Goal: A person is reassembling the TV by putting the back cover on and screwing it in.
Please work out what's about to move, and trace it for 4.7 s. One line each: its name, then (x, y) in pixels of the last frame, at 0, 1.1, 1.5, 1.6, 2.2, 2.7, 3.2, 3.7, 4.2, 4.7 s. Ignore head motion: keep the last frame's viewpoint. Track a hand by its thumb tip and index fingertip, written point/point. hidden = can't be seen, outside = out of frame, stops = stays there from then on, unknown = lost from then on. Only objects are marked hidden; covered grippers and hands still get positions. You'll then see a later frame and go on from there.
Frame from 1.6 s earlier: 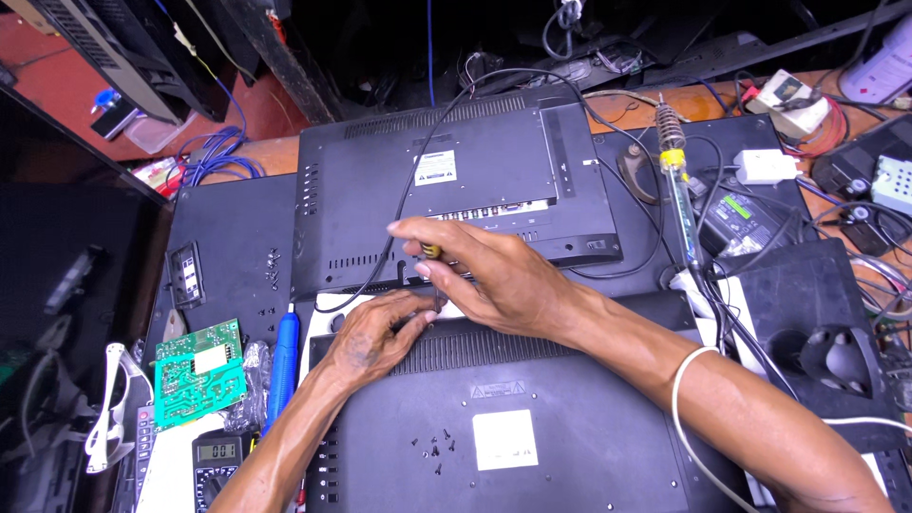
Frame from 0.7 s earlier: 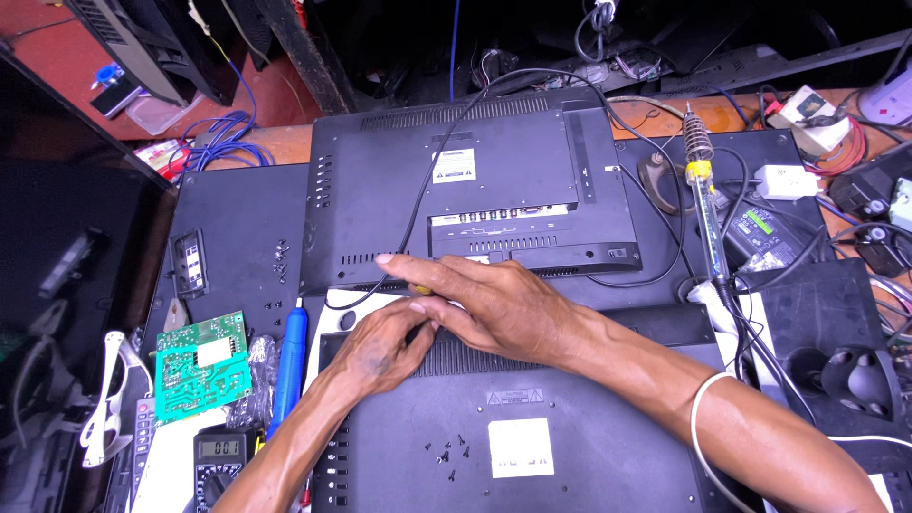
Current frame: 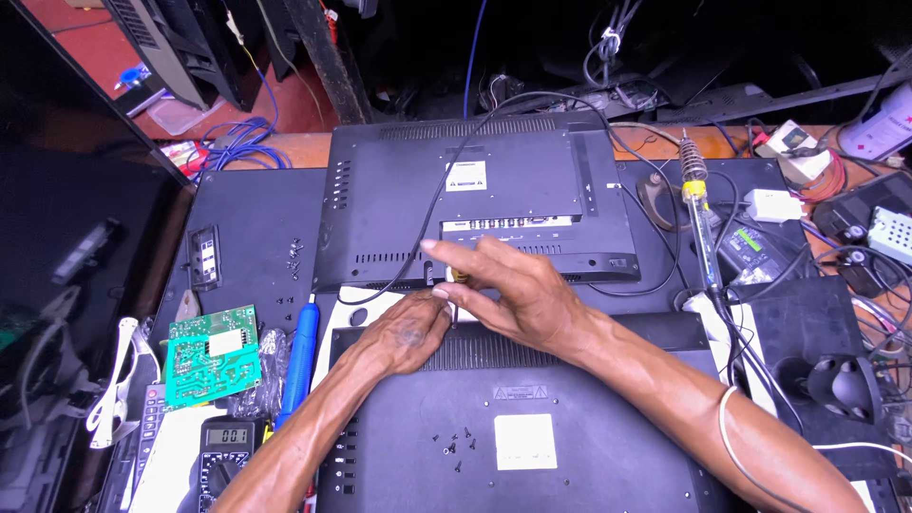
yellow and black screwdriver: (457, 278) (461, 275) (461, 284) (460, 280) (446, 278) (448, 276) (442, 273) (532, 312) (603, 372) (650, 383)
left hand: (449, 317)/(447, 328) (447, 320)/(441, 330) (446, 320)/(440, 330) (446, 319)/(442, 328) (447, 321)/(443, 328) (447, 324)/(443, 330) (448, 326)/(446, 331) (434, 400)/(433, 390) (441, 471)/(455, 446) (473, 462)/(478, 453)
right hand: (448, 297)/(428, 249) (454, 292)/(428, 245) (446, 282)/(426, 246) (453, 283)/(425, 243) (436, 294)/(420, 250) (447, 290)/(430, 258) (440, 289)/(432, 257) (530, 316)/(539, 267) (609, 367)/(636, 314) (659, 381)/(703, 325)

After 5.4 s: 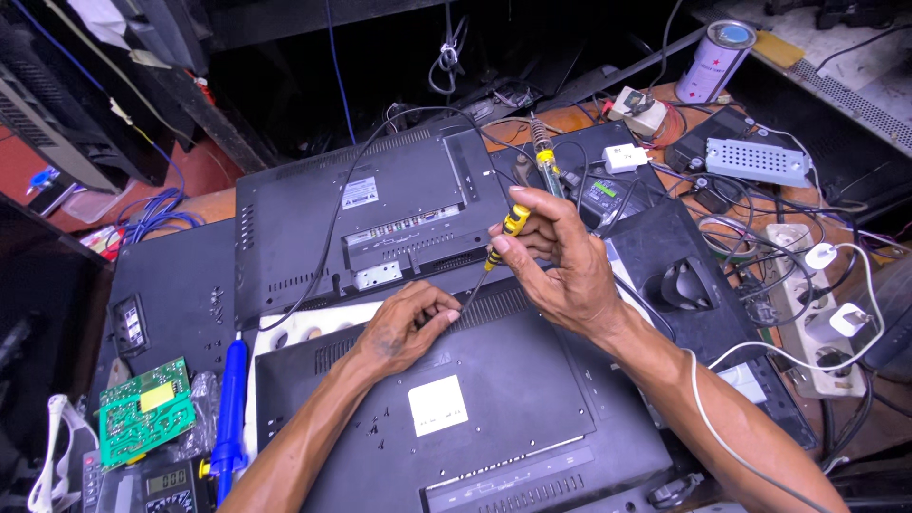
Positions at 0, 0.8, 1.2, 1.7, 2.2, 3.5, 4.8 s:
yellow and black screwdriver: (500, 247) (488, 221) (470, 215) (459, 223) (462, 233) (467, 227) (454, 229)
small black screw: (462, 319) (468, 289) (470, 282) (465, 280) hidden hidden hidden
left hand: (454, 321)/(457, 313) (470, 296)/(473, 292) (461, 292)/(472, 288) (460, 295)/(471, 295) (465, 293)/(466, 300) stops
right hand: (508, 247)/(521, 192) (489, 231)/(490, 181) (472, 224)/(465, 180) (460, 239)/(448, 200) (458, 246)/(452, 210) (453, 239)/(454, 216) (444, 239)/(443, 216)

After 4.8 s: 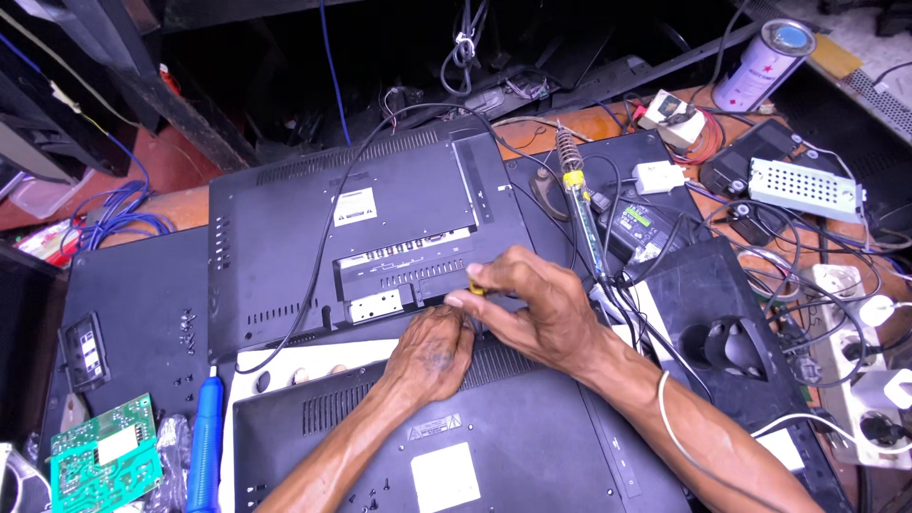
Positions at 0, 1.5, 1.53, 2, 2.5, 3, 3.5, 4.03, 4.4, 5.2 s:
yellow and black screwdriver: (476, 291) (523, 451) (525, 450) (591, 441) (665, 449) (700, 471) (714, 472) (719, 438) (675, 384) (676, 264)
small black screw: hidden hidden hidden hidden hidden (568, 476) (586, 490) (604, 452) (593, 436) (614, 317)
left hand: (469, 334)/(467, 340) outside/(389, 487) outside/(394, 483) (381, 507)/(390, 490) (472, 484)/(475, 475) (560, 492)/(565, 463) (589, 510)/(588, 483) (603, 471)/(596, 462) (591, 451)/(582, 441) (595, 339)/(592, 330)
right hand: (462, 301)/(463, 276) (518, 457)/(550, 428) (521, 456)/(554, 426) (576, 449)/(618, 421) (643, 452)/(713, 419) (676, 466)/(755, 437) (691, 469)/(767, 435) (692, 472)/(752, 425) (663, 409)/(688, 336) (660, 297)/(691, 232)

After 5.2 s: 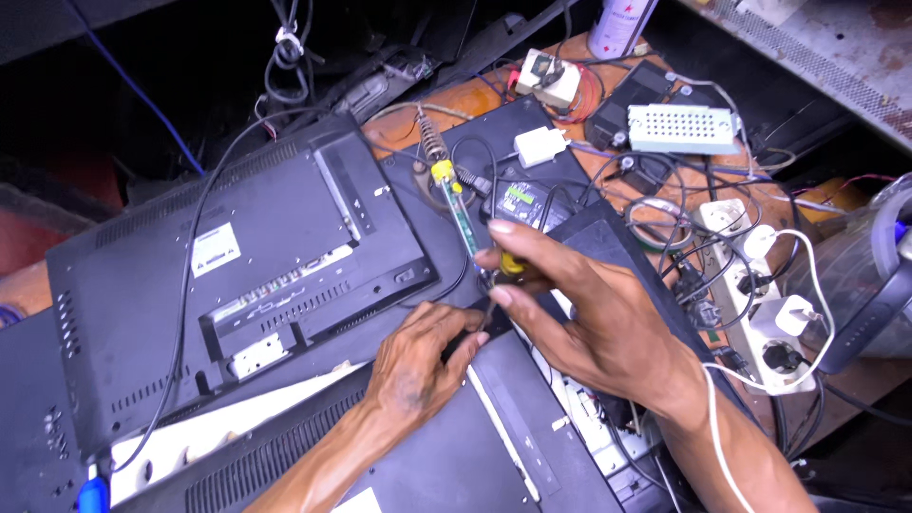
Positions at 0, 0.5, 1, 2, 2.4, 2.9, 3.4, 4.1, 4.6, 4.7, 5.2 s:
yellow and black screwdriver: (504, 274) (498, 247) (497, 250) (494, 243) (499, 248) (490, 240) (481, 246) (469, 254) (473, 265) (473, 267) (477, 278)
left hand: (483, 345)/(482, 334) (467, 333)/(495, 302) (472, 328)/(495, 298) (510, 340)/(485, 298) (522, 326)/(489, 294) (522, 327)/(489, 304) (521, 329)/(490, 307) (525, 329)/(489, 309) (527, 327)/(492, 299) (523, 329)/(491, 304) (511, 326)/(478, 333)
right hand: (503, 310)/(505, 239) (501, 274)/(490, 219) (496, 277)/(490, 223) (482, 267)/(498, 222) (478, 269)/(498, 227) (489, 266)/(493, 229) (483, 266)/(485, 233) (477, 284)/(468, 242) (468, 287)/(480, 258) (475, 286)/(469, 257) (484, 286)/(471, 247)

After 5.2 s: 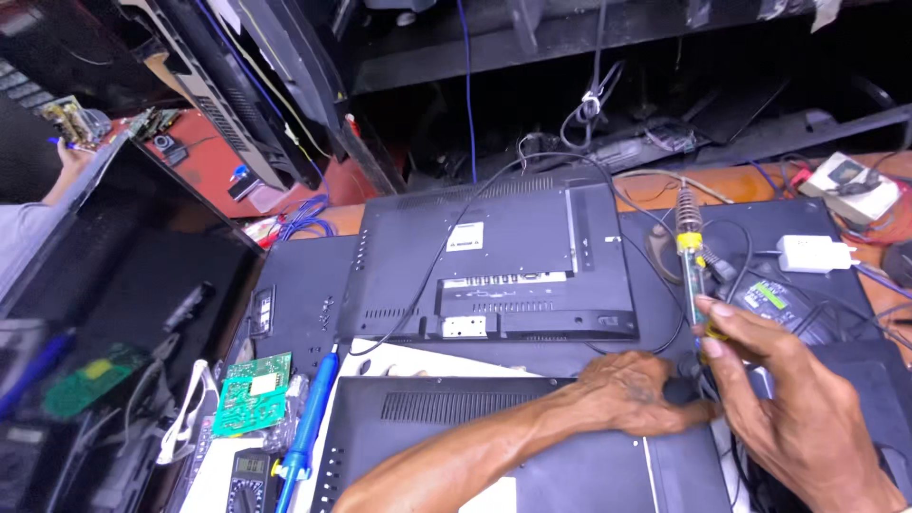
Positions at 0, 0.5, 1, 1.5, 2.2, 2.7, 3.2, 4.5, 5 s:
yellow and black screwdriver: (710, 345) (712, 339) (701, 331) (722, 344) (709, 346) (700, 345) (704, 342) outside outside
left hand: (727, 408)/(669, 402) (707, 399)/(644, 410) (702, 404)/(643, 410) (704, 400)/(645, 408) (709, 404)/(646, 415) (709, 410)/(657, 423) (707, 414)/(675, 411) outside outside
right hand: (713, 356)/(718, 314) (714, 357)/(730, 314) (698, 346)/(718, 312) (699, 349)/(737, 334) (706, 373)/(725, 343) (699, 377)/(715, 333) (701, 372)/(719, 329) outside outside

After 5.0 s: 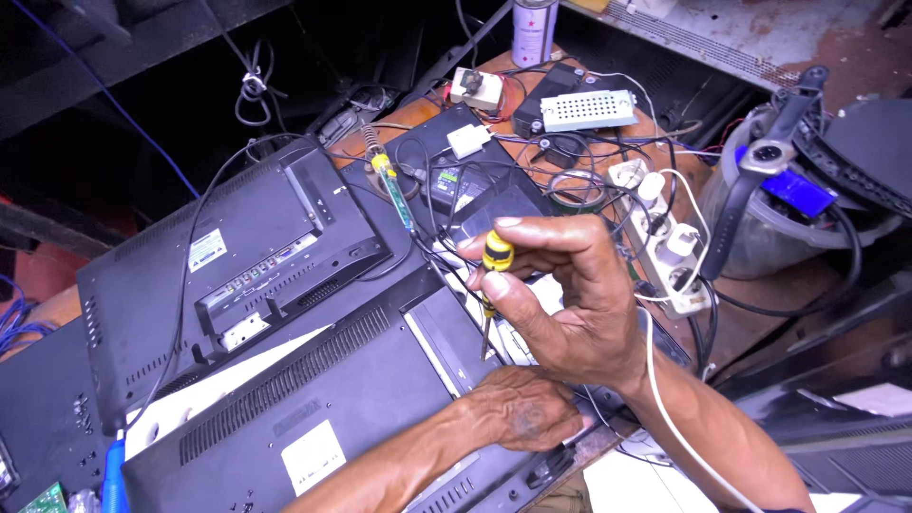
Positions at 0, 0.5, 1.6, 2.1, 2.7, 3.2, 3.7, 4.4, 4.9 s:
yellow and black screwdriver: (493, 279) (515, 304) (277, 433) (266, 419) (254, 429) (163, 490) (296, 457) (586, 435) hidden
small black screw: hidden hidden (245, 505) outside outside outside (347, 485) (533, 456) hidden
left hand: (590, 424)/(554, 427) (580, 410)/(596, 389) outside/(239, 511) outside outside outside outside/(347, 492) (531, 473)/(532, 455) (507, 501)/(481, 496)
right hand: (491, 290)/(510, 238) (505, 322)/(525, 271) (300, 439)/(271, 374) (285, 429)/(258, 368) (272, 438)/(239, 377) (201, 495)/(180, 429) (328, 467)/(311, 405) (594, 456)/(614, 406) outside/(486, 478)

